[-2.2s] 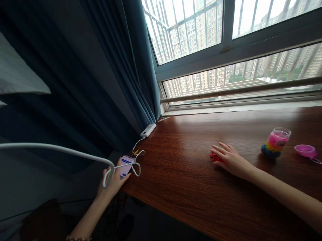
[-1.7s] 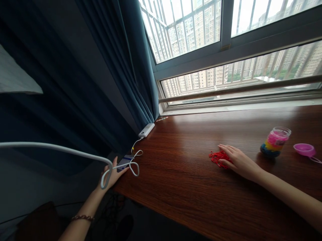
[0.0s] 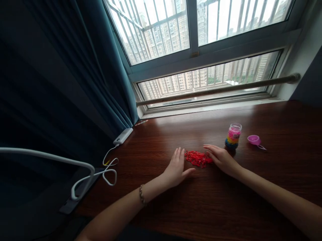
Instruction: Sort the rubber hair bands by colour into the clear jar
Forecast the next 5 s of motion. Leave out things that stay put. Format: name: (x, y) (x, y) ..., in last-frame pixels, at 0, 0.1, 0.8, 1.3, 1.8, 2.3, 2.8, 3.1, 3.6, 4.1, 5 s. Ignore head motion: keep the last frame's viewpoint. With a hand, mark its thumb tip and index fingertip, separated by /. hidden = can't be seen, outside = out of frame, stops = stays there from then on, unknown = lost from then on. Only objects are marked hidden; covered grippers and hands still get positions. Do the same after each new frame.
left hand: (194, 171)/(186, 151) (201, 168)/(192, 149) (204, 172)/(202, 153) (198, 161)/(201, 161) (199, 161)/(198, 161) (196, 157)/(197, 156) (198, 160)/(198, 156) (200, 162)/(201, 159) (198, 161)/(199, 160) (197, 159)/(199, 159) (196, 159)/(200, 156)
right hand: (208, 153)/(202, 148) (208, 153)/(203, 148) (205, 162)/(198, 159) (205, 162)/(202, 162) (206, 160)/(205, 161) (207, 159)/(205, 159) (205, 162)/(202, 162) (205, 163)/(201, 163) (207, 161)/(204, 163) (207, 160)/(204, 161) (207, 160)/(203, 159)

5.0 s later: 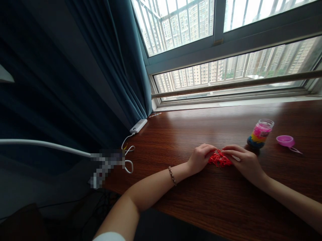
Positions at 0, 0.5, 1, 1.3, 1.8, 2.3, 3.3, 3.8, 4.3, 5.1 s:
left hand: (215, 152)/(219, 150) (217, 154)/(219, 154) (220, 152)/(221, 154) (223, 154)/(219, 154) (222, 155)/(217, 154) (221, 154)/(217, 153) (217, 147)/(217, 147) (216, 148)/(217, 147) (217, 148)/(215, 147) (211, 152)/(210, 147)
right hand: (227, 155)/(222, 154) (228, 156)/(222, 154) (229, 154)/(223, 152) (228, 156)/(222, 153) (228, 158)/(222, 155) (236, 141)/(230, 144) (266, 116)/(265, 117) (269, 115)/(267, 116) (268, 114)/(267, 114) (224, 154)/(221, 153)

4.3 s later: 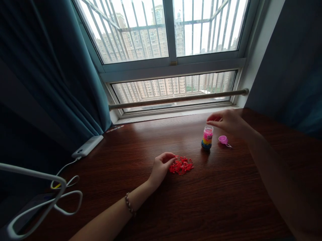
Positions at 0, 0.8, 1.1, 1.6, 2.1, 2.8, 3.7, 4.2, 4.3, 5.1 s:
small pinch of red hair bands: hidden hidden hidden hidden hidden hidden hidden (176, 158) (175, 156) (191, 127)
left hand: (177, 159)/(176, 157) (173, 163)/(173, 158) (173, 168)/(172, 164) (174, 162)/(174, 162) (181, 164)/(182, 162) (180, 162)/(179, 161) (181, 164)/(180, 161) (176, 159)/(175, 158) (175, 157)/(174, 157) (192, 129)/(191, 127)
right hand: (207, 124)/(207, 124) (184, 163)/(182, 161) (184, 165)/(181, 162) (184, 165)/(179, 159) (184, 165)/(178, 163) (185, 162)/(181, 164) (185, 163)/(181, 165) (183, 164)/(179, 161) (181, 168)/(177, 164) (183, 167)/(180, 169)

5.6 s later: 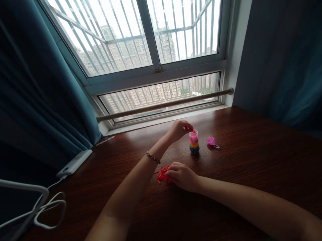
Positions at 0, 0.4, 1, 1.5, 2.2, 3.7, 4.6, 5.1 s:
clear jar of coloured hair bands: (194, 143) (194, 143) (194, 143) (194, 143) (194, 143) (190, 140) (168, 149) (170, 150)
left hand: (194, 130)/(194, 131) (192, 130)/(194, 127) (175, 149)/(176, 152) (170, 162)/(172, 163) (171, 165)/(172, 159) (169, 159)/(169, 155) (170, 159)/(168, 149) (171, 160)/(169, 150)
right hand: (169, 177)/(166, 178) (169, 177)/(166, 179) (171, 166)/(168, 167) (173, 164)/(170, 164) (174, 164)/(169, 164) (188, 136)/(186, 126) (194, 144)/(192, 144) (182, 137)/(182, 137)

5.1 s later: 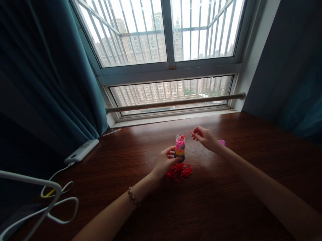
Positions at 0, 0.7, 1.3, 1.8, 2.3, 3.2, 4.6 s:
clear jar of coloured hair bands: (180, 148) (184, 150) (184, 150) (203, 142) stops
red hair band: (191, 133) (187, 138) hidden hidden hidden hidden hidden
left hand: (182, 158)/(179, 148) (185, 162)/(183, 150) (185, 162)/(182, 149) (176, 163)/(175, 156) (168, 179)/(165, 166) (172, 167)/(174, 168) (176, 155)/(175, 153)
right hand: (193, 136)/(193, 136) (188, 139)/(187, 145) (187, 146)/(186, 129) (201, 136)/(201, 123) (205, 136)/(205, 125) (193, 143)/(189, 132) (182, 151)/(182, 150)

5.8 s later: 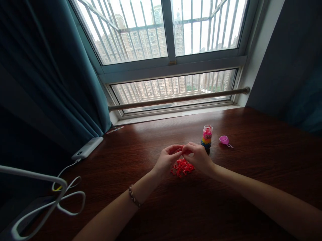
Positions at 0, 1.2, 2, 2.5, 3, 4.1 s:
small pinch of red hair bands: (183, 152) (208, 126) hidden hidden hidden hidden
left hand: (183, 153)/(183, 148) (180, 149)/(181, 148) (175, 173)/(178, 160) (176, 170)/(179, 167) (174, 169)/(174, 170) (181, 154)/(182, 153)
right hand: (184, 153)/(183, 154) (211, 125)/(208, 126) (206, 134)/(204, 126) (206, 134)/(202, 125) (206, 131)/(203, 125) (187, 146)/(185, 146)

